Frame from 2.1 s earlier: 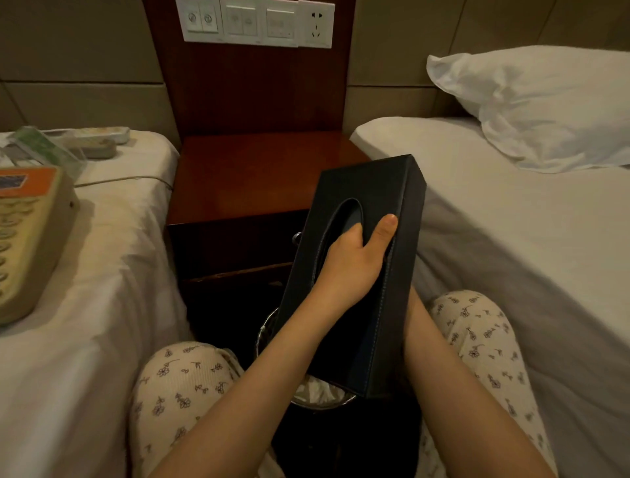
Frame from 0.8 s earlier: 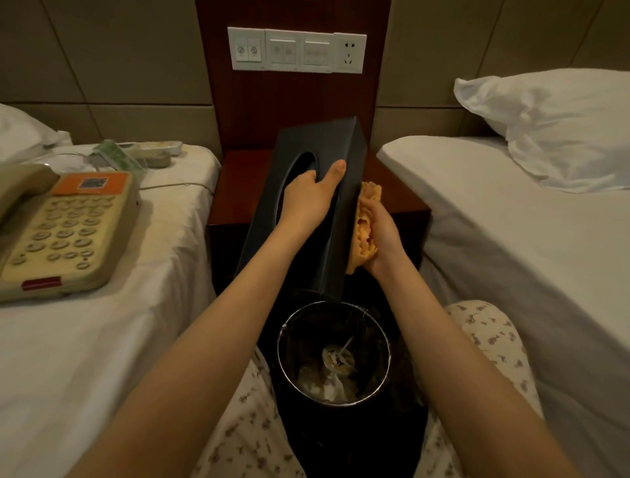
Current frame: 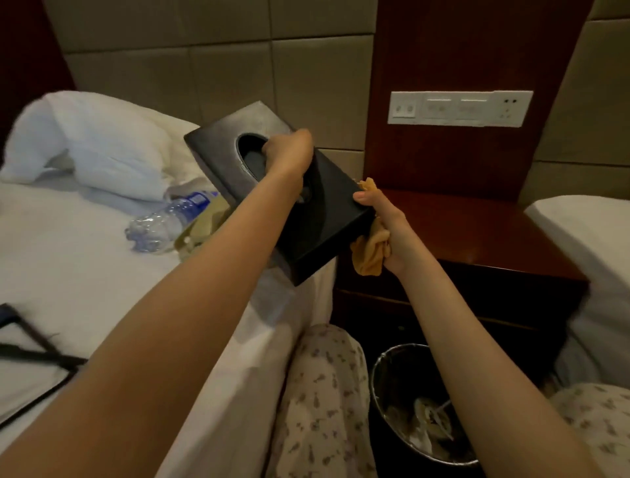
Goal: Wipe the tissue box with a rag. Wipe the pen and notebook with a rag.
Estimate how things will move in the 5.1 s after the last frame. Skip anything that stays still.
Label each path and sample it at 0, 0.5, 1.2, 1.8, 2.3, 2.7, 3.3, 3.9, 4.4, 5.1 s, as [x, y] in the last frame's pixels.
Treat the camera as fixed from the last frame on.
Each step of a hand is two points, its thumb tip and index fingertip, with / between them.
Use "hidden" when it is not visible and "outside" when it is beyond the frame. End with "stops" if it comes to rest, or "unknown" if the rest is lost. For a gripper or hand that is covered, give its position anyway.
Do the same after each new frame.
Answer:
black tissue box: [283, 192] [149, 235] [153, 284] [137, 290] stops
orange rag: [370, 237] [273, 256] [229, 234] [117, 253] [223, 222] [362, 224] [480, 300] [462, 315] [493, 317] [471, 328]
black pen: [34, 355] [34, 355] [34, 355] [42, 366] [166, 235] [356, 226] [452, 303] [455, 339] [448, 335] [453, 346]
left hand: [304, 139]/[291, 148] [183, 167]/[161, 165] [150, 220]/[142, 222] [53, 369]/[69, 341] [182, 225]/[194, 225] [366, 213]/[369, 221] [462, 297]/[459, 303] [451, 326]/[457, 330] [462, 334]/[454, 334] [459, 338]/[465, 346]
right hand: [347, 197]/[348, 195] [233, 202]/[233, 227] [208, 227]/[221, 205] [86, 245]/[96, 233] [198, 201]/[198, 206] [358, 185]/[338, 200] [479, 278]/[472, 281] [457, 288]/[458, 297] [497, 281]/[490, 294] [481, 299]/[466, 310]

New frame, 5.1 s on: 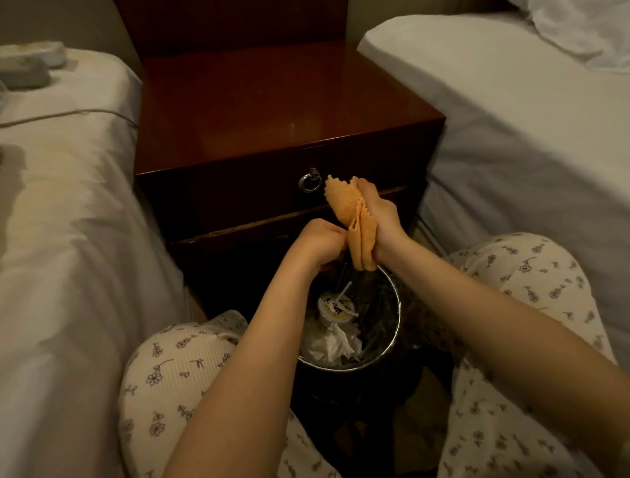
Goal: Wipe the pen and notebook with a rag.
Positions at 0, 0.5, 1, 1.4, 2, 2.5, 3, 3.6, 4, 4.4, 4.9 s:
orange rag: [354, 219] [347, 251] [347, 258] [348, 268] [342, 271] [361, 251] [359, 228] [341, 234] [195, 235] hidden hidden
black pen: [346, 251] [343, 228] [333, 217] [340, 224] [328, 217] [332, 212] [311, 218] [282, 225] [53, 39] hidden hidden
left hand: [349, 239]/[357, 245] [342, 226]/[334, 226] [340, 218]/[335, 227] [345, 221]/[340, 222] [337, 212]/[331, 217] [338, 214]/[337, 214] [349, 257]/[344, 263] [291, 225]/[287, 230] [6, 9]/[66, 65] unknown
right hand: [356, 180]/[344, 200] [354, 207]/[327, 221] [347, 215]/[328, 232] [341, 230]/[331, 240] [342, 227]/[326, 241] [377, 233]/[357, 239] [380, 210]/[357, 214] [348, 193]/[339, 209] [91, 147]/[116, 186] unknown

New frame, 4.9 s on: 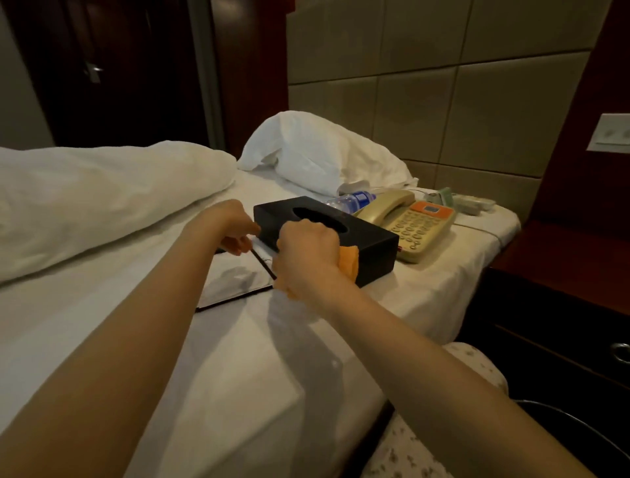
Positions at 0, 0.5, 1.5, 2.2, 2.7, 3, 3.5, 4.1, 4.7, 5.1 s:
orange rag: [340, 264] [306, 287] [513, 253] outside outside outside outside outside outside [620, 424]
notepad in black holder: [232, 276] [226, 271] [427, 202] [598, 356] outside outside [618, 469] [617, 466] [627, 470] [623, 474]
left hand: [259, 229]/[249, 236] [212, 255]/[185, 258] [401, 186]/[382, 189] [576, 318]/[572, 319] outside outside [624, 419]/[616, 424] [617, 404]/[607, 417] [627, 405]/[623, 425] [604, 415]/[614, 433]
right hand: [282, 245]/[282, 238] [266, 263]/[276, 262] [483, 209]/[484, 223] outside outside outside outside outside outside [618, 405]/[625, 413]

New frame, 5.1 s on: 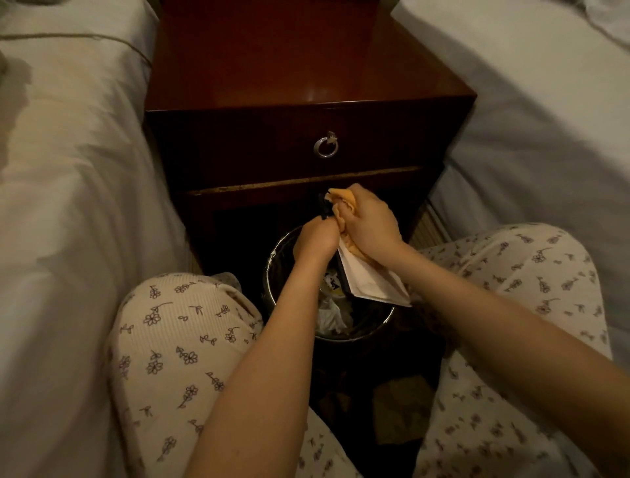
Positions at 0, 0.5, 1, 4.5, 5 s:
orange rag: [345, 215] [340, 239] [393, 224] [373, 215] [347, 230]
notepad in black holder: [362, 256] [336, 249] [349, 239] hidden hidden
left hand: [337, 220]/[347, 229] [313, 206]/[324, 213] [313, 217]/[319, 225] unknown
right hand: [338, 201]/[342, 202] [328, 231]/[335, 228] [392, 192]/[389, 195] [378, 197]/[378, 191] [347, 211]/[340, 201]

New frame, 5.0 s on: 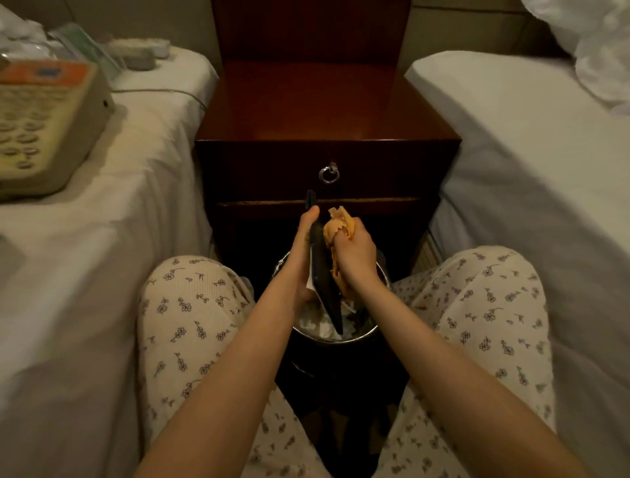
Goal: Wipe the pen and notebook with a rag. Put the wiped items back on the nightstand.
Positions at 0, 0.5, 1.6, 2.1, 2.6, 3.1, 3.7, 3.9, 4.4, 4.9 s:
orange rag: [338, 241] [326, 227] outside outside hidden [110, 219] [317, 171] [363, 155] [495, 88] [602, 78]
right hand: [337, 225]/[334, 218] [283, 211]/[277, 191] unknown

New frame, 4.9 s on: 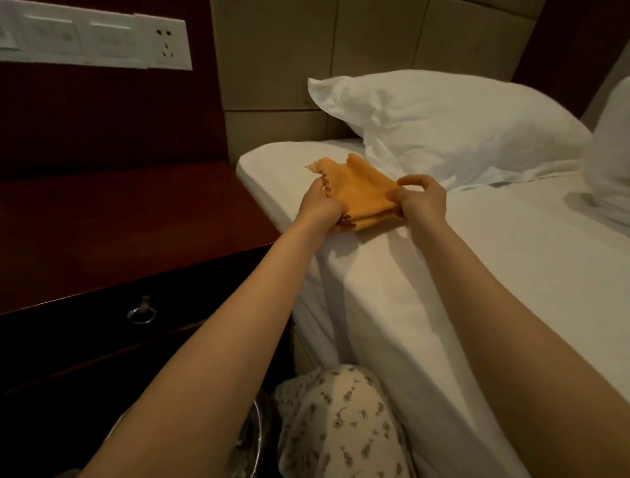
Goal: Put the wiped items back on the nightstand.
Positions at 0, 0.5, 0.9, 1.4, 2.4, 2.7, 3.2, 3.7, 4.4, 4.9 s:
orange rag: [358, 192] [362, 204] [355, 211] [355, 211] hidden hidden hidden hidden hidden hidden
beige telephone: hidden hidden hidden hidden hidden outside outside outside [32, 183] [31, 184]
left hand: [343, 203]/[333, 180] [348, 212]/[317, 171] [231, 220]/[220, 183] outside unknown
right hand: [390, 196]/[396, 182] [396, 192]/[391, 179] [290, 201]/[276, 192] [62, 248]/[41, 243] outside outside outside [74, 205]/[72, 212] [83, 171]/[90, 178] [94, 172]/[99, 173]

